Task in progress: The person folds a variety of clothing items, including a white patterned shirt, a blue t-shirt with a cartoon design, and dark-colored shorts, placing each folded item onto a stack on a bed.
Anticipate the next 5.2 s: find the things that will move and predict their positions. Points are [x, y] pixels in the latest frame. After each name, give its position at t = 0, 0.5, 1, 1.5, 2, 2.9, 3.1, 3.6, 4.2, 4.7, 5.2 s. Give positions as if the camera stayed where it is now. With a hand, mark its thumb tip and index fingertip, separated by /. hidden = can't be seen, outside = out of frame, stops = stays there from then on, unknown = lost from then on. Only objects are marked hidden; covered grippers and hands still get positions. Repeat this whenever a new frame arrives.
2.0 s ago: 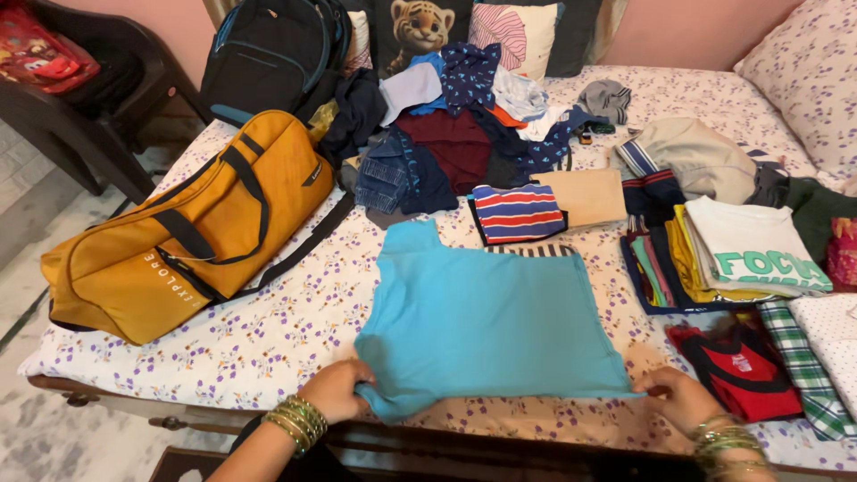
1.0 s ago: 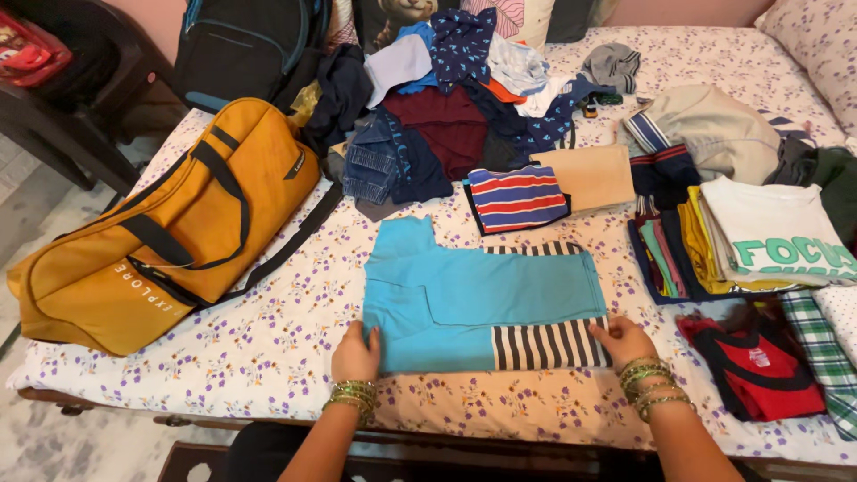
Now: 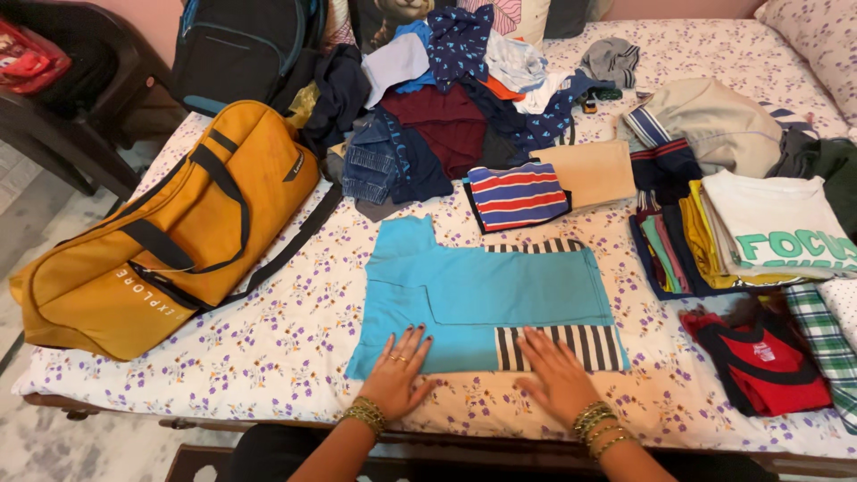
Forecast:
light blue t-shirt with striped panel: [485, 305] [484, 310] [491, 327] [490, 324] [488, 329] [501, 331] [501, 328] [491, 334] [492, 342] stops
left hand: [435, 380]/[428, 337] [358, 367]/[385, 333] [379, 402]/[391, 361] [434, 324]/[420, 289] [430, 310]/[419, 276] [425, 244]/[422, 222] [421, 247]/[415, 215] [394, 321]/[393, 304] [421, 388]/[403, 368] [406, 335]/[387, 299] [456, 360]/[442, 317]
right hand: [515, 380]/[519, 338] [605, 362]/[580, 331] [601, 379]/[590, 345] [528, 338]/[534, 303] [574, 251]/[587, 255] [583, 262]/[590, 243] [583, 265]/[583, 252] [609, 306]/[607, 297] [606, 325]/[605, 317] [620, 340]/[615, 326] [591, 315]/[615, 309]

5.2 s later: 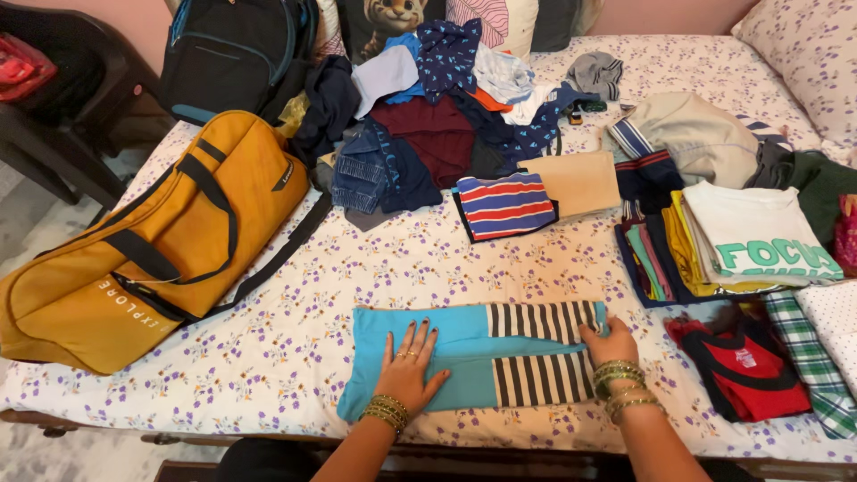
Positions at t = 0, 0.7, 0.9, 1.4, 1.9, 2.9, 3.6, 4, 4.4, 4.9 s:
light blue t-shirt with striped panel: [479, 356] [442, 357] [439, 355] [439, 355] [459, 358] [436, 361] [439, 362] [447, 362] [453, 346] [474, 338]
left hand: [447, 371]/[433, 329] [432, 371]/[438, 342] [447, 352]/[445, 324] [482, 349]/[461, 316] [495, 361]/[481, 332] [407, 357]/[388, 324] [438, 357]/[403, 320] [437, 386]/[401, 335] [425, 375]/[398, 337] [423, 375]/[401, 340]
right hand: [580, 326]/[604, 320] [519, 327]/[524, 320] [507, 329]/[515, 304] [497, 340]/[511, 309] [534, 329]/[536, 332] [445, 370]/[451, 332] [450, 362]/[456, 325] [480, 342]/[485, 335] [469, 328]/[467, 314] [474, 381]/[451, 357]

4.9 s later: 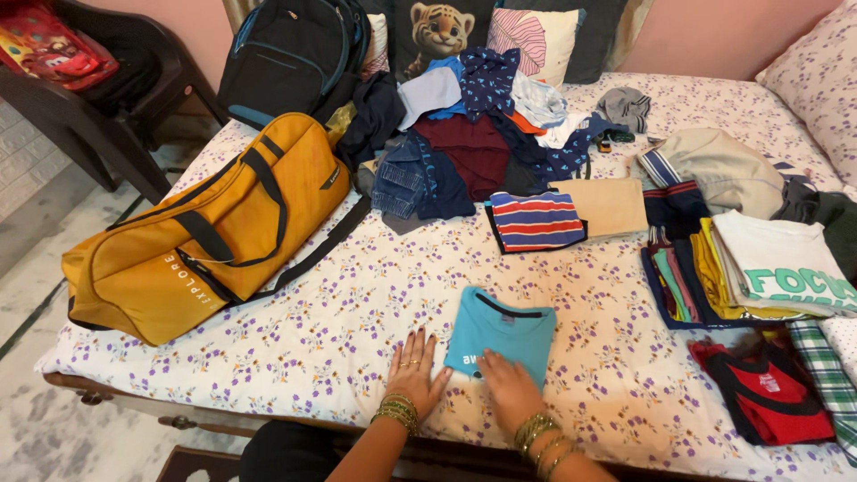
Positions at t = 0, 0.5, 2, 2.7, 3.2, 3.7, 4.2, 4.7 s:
light blue t-shirt with striped panel: [501, 336] [500, 339] [813, 236] [773, 254] stops
maroon shorts: [470, 154] [470, 154] [470, 154] [470, 154] [470, 154] [472, 153] [485, 138] [539, 230]
left hand: [449, 368]/[429, 335] [464, 351]/[449, 343] [650, 323]/[644, 319] [561, 273]/[557, 268] [476, 229]/[472, 224] [482, 208]/[475, 196] [491, 154]/[490, 159] [535, 104]/[543, 97]
right hand: [499, 377]/[478, 352] [496, 386]/[493, 379] [811, 255]/[822, 249] [650, 282]/[644, 274] [547, 226]/[547, 220] [533, 210]/[531, 205] [538, 218]/[535, 213] [557, 191]/[592, 154]

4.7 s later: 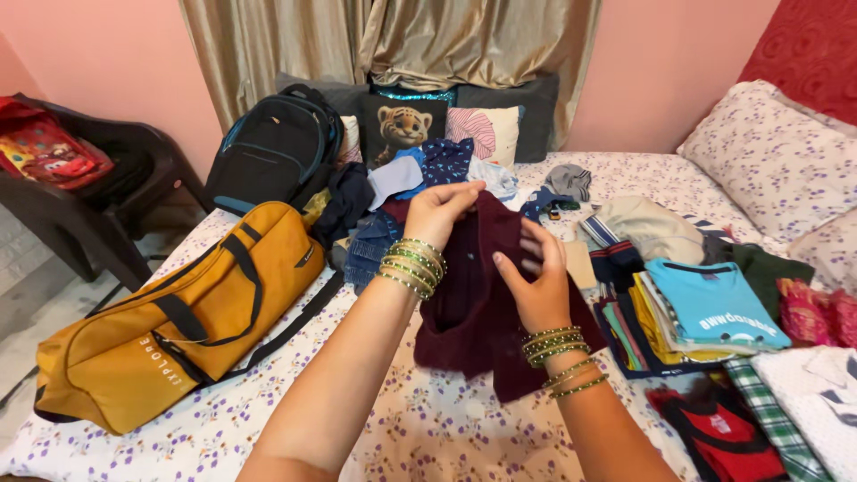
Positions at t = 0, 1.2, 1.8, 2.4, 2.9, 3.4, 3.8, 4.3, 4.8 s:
maroon shorts: [489, 297] [478, 366] [420, 363] [462, 365] [460, 330] [463, 345] [489, 382] [478, 394] [457, 383]
left hand: [473, 189]/[480, 183] [462, 277]/[448, 266] [461, 286]/[449, 272] [400, 293]/[382, 288] [392, 258]/[375, 236] [404, 272]/[385, 270] [433, 349]/[477, 302] [445, 330]/[448, 259] [467, 300]/[459, 253]
right hand: [500, 261]/[526, 228] [567, 280]/[549, 269] [488, 330]/[480, 278] [543, 291]/[554, 280] [546, 283]/[551, 275] [542, 280]/[546, 271] [545, 279]/[539, 279] [504, 313]/[511, 296] [475, 326]/[490, 285]

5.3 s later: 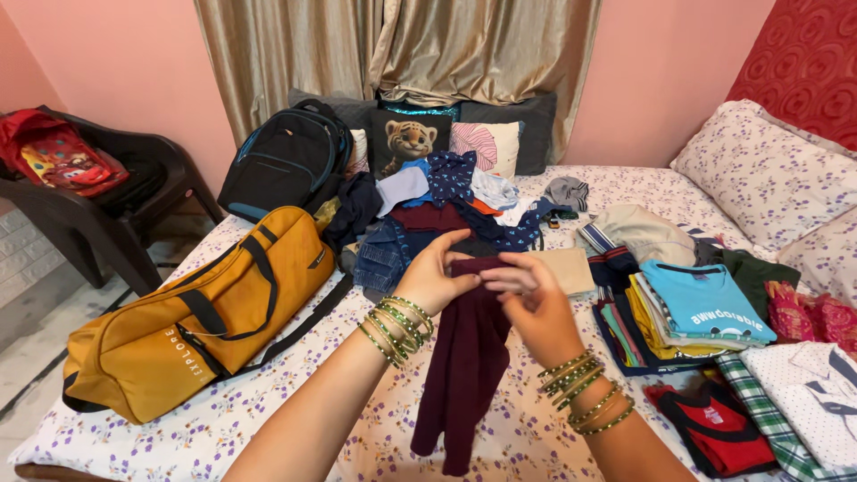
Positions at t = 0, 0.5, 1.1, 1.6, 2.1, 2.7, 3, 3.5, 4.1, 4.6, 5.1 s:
maroon shorts: [465, 355] [468, 346] [484, 342] [499, 325] [482, 327] [472, 373] [475, 316] [467, 382] stops
left hand: [480, 284]/[470, 234] [469, 283]/[478, 242] [480, 278]/[465, 265] [480, 381]/[469, 361] [411, 337]/[402, 329] [390, 340]/[389, 324] [390, 316]/[397, 313] [384, 410]/[396, 397] [474, 391]/[476, 368] [397, 367]/[383, 341] [484, 371]/[483, 351]
right hand: [503, 296]/[501, 259] [510, 304]/[531, 289] [487, 291]/[497, 267] [504, 269]/[506, 250] [553, 289]/[551, 272] [560, 344]/[559, 334] [555, 344]/[556, 334] [550, 435]/[542, 418] [484, 396]/[477, 370] [508, 392]/[519, 361] [508, 393]/[518, 362]

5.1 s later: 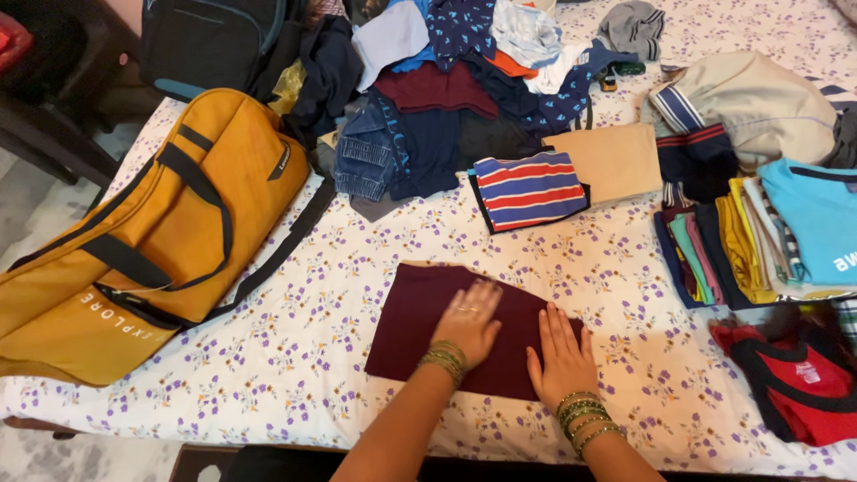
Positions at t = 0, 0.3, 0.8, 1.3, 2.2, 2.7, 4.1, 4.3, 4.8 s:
maroon shorts: [475, 335] [475, 335] [475, 335] [477, 340] [466, 315] [483, 316] [479, 341] stops
left hand: [501, 322]/[500, 292] [446, 290]/[438, 256] [445, 353]/[427, 311] [476, 410]/[480, 393] [389, 335]/[397, 319] [424, 277]/[416, 264] [488, 363]/[476, 319] [479, 337]/[471, 299] [459, 343]/[430, 303]
right hand: [531, 349]/[545, 310] [532, 350]/[545, 309] [533, 352]/[547, 312] [505, 306]/[504, 283] [528, 271]/[520, 270] [551, 277]/[548, 259] [470, 353]/[475, 315] [477, 339]/[480, 304] [499, 338]/[521, 297]

